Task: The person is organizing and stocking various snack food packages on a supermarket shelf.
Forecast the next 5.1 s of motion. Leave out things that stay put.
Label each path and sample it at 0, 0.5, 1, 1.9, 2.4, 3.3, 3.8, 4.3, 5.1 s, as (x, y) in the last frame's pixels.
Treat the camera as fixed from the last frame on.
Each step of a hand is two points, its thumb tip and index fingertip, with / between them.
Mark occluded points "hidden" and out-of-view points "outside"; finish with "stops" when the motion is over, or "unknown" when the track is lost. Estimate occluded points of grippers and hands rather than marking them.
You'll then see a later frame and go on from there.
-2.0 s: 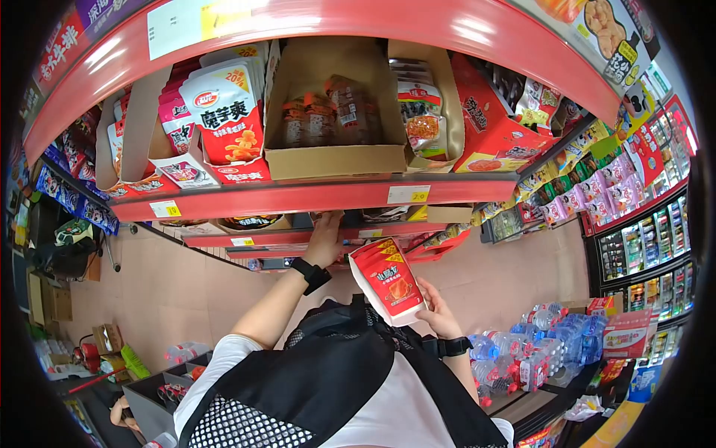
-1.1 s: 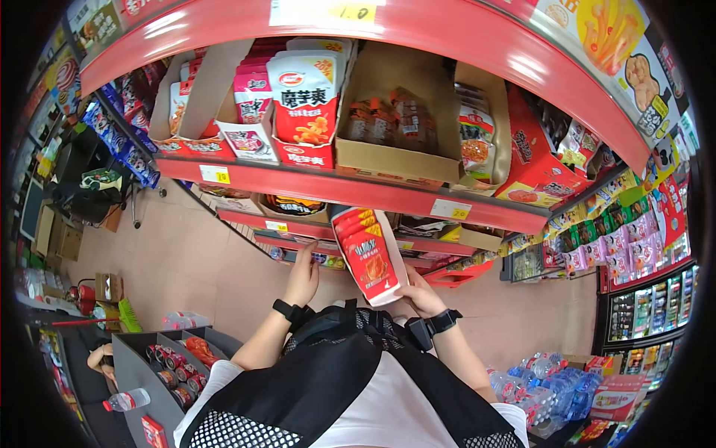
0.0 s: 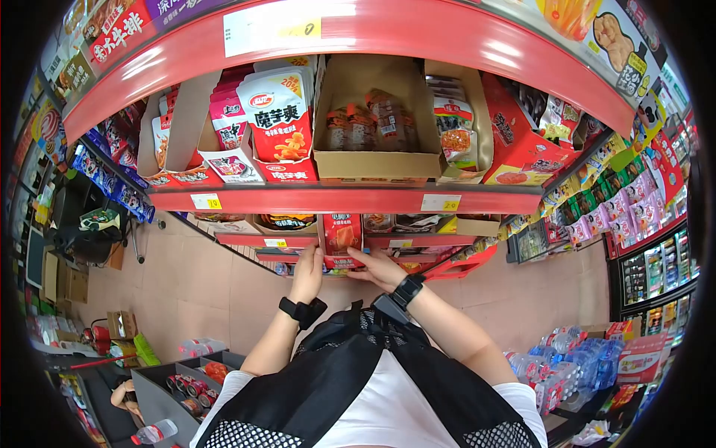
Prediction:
small red display box of red and yellow snack packets: (342, 237) (345, 233) (346, 224) (349, 222) (349, 222) (349, 222) (349, 222) (349, 222) hidden
left hand: (320, 252)/(316, 241) (331, 257)/(336, 240) (336, 229)/(332, 217) (363, 241)/(365, 228) (360, 252)/(367, 224) (361, 258)/(367, 225) (357, 257)/(365, 234) (371, 216)/(394, 180) (392, 177)/(395, 148)
right hand: (349, 251)/(353, 241) (365, 272)/(380, 238) (427, 295)/(437, 280) (438, 313)/(444, 303) (430, 307)/(437, 297) (470, 233)/(474, 219) (464, 202)/(477, 174) (469, 207)/(476, 176) (469, 178)/(468, 170)

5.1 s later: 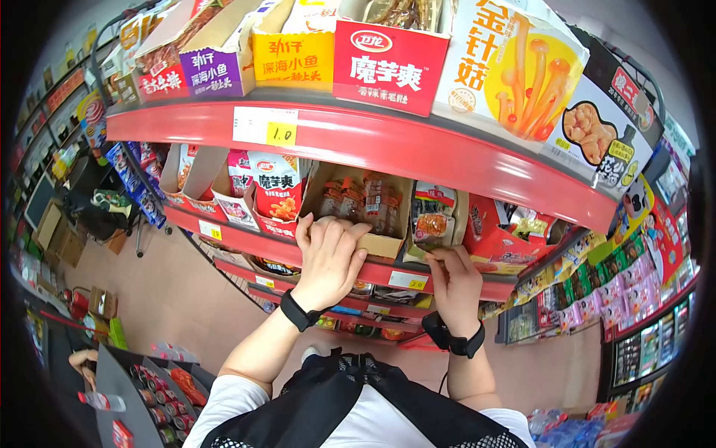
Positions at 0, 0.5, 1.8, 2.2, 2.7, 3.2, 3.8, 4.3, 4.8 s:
right hand: (434, 262)/(434, 255) outside/(531, 425) unknown

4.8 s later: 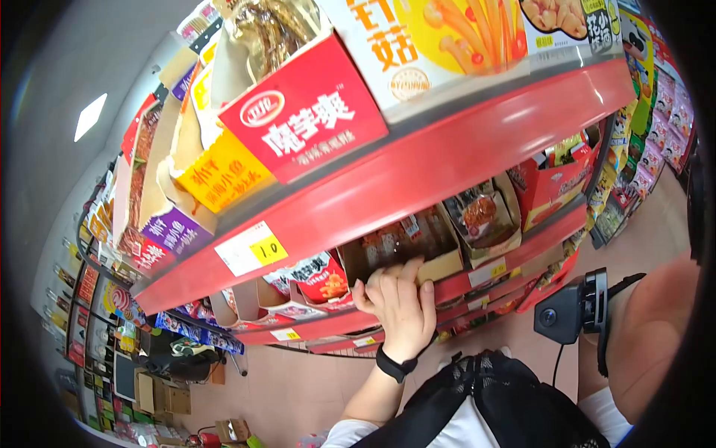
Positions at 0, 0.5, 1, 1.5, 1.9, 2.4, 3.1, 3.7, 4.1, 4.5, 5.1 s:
gold display box of clear snack packets: (483, 220) (483, 220) (477, 219) (487, 223) (491, 235) (521, 255) (593, 274) (423, 326) (378, 296) (372, 265) (382, 254)
brown cardboard box of orange snack packets: (399, 249) (399, 249) (399, 249) (399, 249) (399, 249) (399, 249) (465, 217) stops
left hand: (426, 283)/(416, 259) (424, 281)/(416, 257) (421, 284)/(414, 260) (421, 285)/(413, 262) (421, 284)/(414, 261) (417, 281)/(415, 266) (492, 249)/(494, 225) (391, 337)/(372, 320) (380, 344)/(374, 327) (377, 344)/(377, 328) (393, 343)/(398, 330)

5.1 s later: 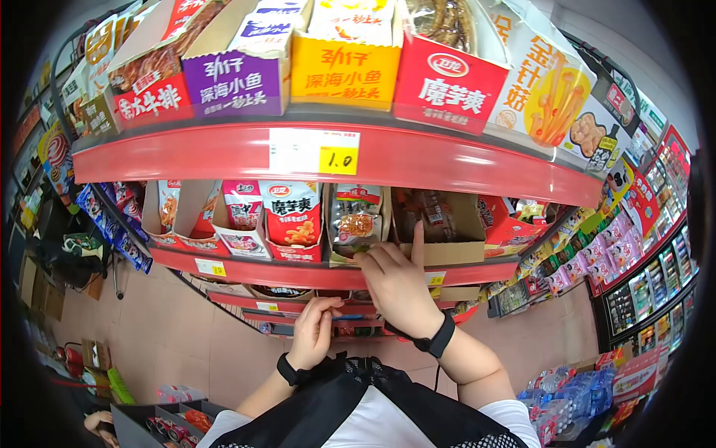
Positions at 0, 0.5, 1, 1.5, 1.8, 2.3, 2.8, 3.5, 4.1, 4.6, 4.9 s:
narrow box of dark red and white snack packets: hidden (367, 294) (367, 294) (367, 294) (367, 294) (367, 294) (367, 294) (363, 301) (366, 308) (378, 323) (383, 330)
left hand: (328, 312)/(338, 301) (345, 316)/(356, 309) (389, 333)/(402, 327) (400, 337)/(409, 331) (389, 341)/(398, 332) (373, 359)/(376, 350) (337, 345)/(342, 338) (311, 331)/(320, 326) (318, 335)/(324, 327) (335, 316)/(337, 293) (336, 309)/(341, 295)
right hand: (369, 274)/(361, 259) (453, 305)/(455, 297) (459, 332)/(460, 327) (459, 329)/(458, 325) (442, 327)/(440, 323) (392, 326)/(386, 305) (366, 318)/(364, 296) (365, 322)/(367, 315) (371, 309)/(368, 303) (387, 351)/(385, 336) (407, 361)/(398, 340)

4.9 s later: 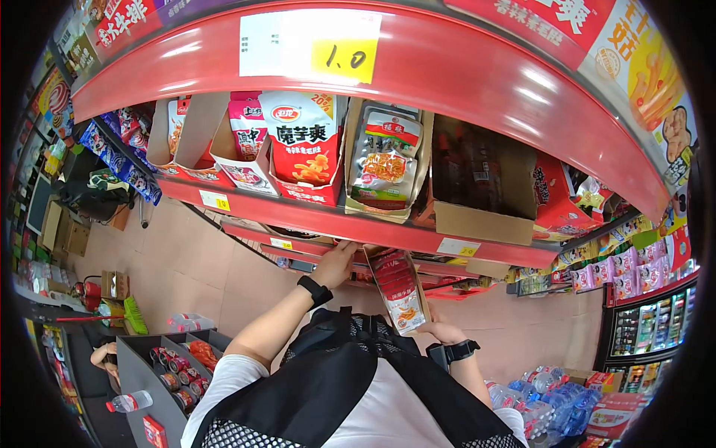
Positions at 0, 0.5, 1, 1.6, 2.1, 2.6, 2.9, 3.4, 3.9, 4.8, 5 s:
narrow box of dark red and white snack packets: (398, 290) (405, 307) (389, 291) (362, 278) (348, 254) (342, 251) (342, 244) hidden hidden hidden hidden
left hand: (352, 258)/(360, 243) (386, 262)/(391, 247) (345, 267)/(351, 248) (288, 282)/(295, 271) (288, 278)/(295, 269) (282, 273)/(288, 265) (278, 272)/(285, 263) (256, 267)/(264, 260) (175, 185)/(173, 159) (199, 181)/(190, 163) (204, 184)/(192, 167)
right hand: (415, 330)/(411, 303) (426, 345)/(421, 319) (408, 332)/(402, 306) (370, 316)/(368, 294) (355, 256)/(349, 249) (340, 278)/(344, 265) (347, 250)/(346, 244) (352, 256)/(347, 245) (362, 286)/(361, 275) (347, 288)/(344, 282) (321, 279)/(321, 273)

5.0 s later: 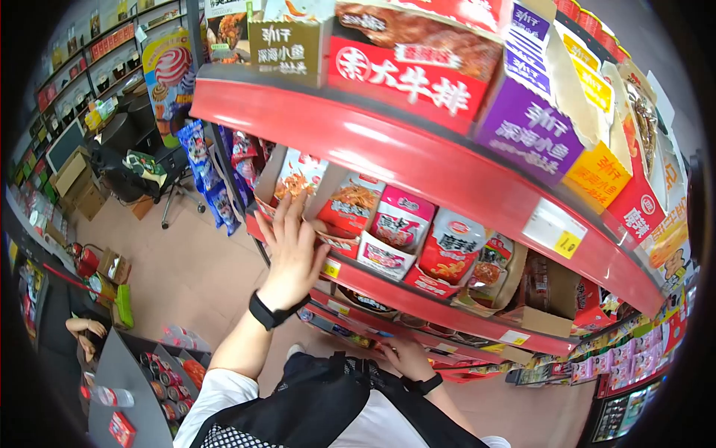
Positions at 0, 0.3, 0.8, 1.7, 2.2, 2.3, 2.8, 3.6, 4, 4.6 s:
red and white display box with a red squid snack packet: (347, 211) (340, 209) (310, 201) (313, 203) (319, 209) (315, 215) (318, 223) (206, 214) (217, 215) (233, 208)
red and white display box with white squid snack packets: (293, 183) (293, 183) (293, 183) (293, 183) (293, 183) (293, 183) (293, 183) (302, 187) (318, 195) (346, 205)
left hand: (321, 246)/(320, 228) (320, 242)/(320, 231) (269, 222)/(262, 208) (272, 232)/(266, 217) (276, 242)/(271, 229) (271, 248)/(264, 238) (264, 268)/(259, 250) (161, 279)/(147, 271) (180, 285)/(169, 276) (201, 269)/(188, 260)
right hand: (384, 349)/(383, 343) (326, 320)/(326, 308) (276, 243)/(271, 226) (282, 225)/(286, 201) (286, 260)/(284, 235) (292, 272)/(292, 247) (315, 283)/(329, 275) (282, 236)/(282, 207) (299, 229)/(307, 227) (326, 237)/(331, 219)

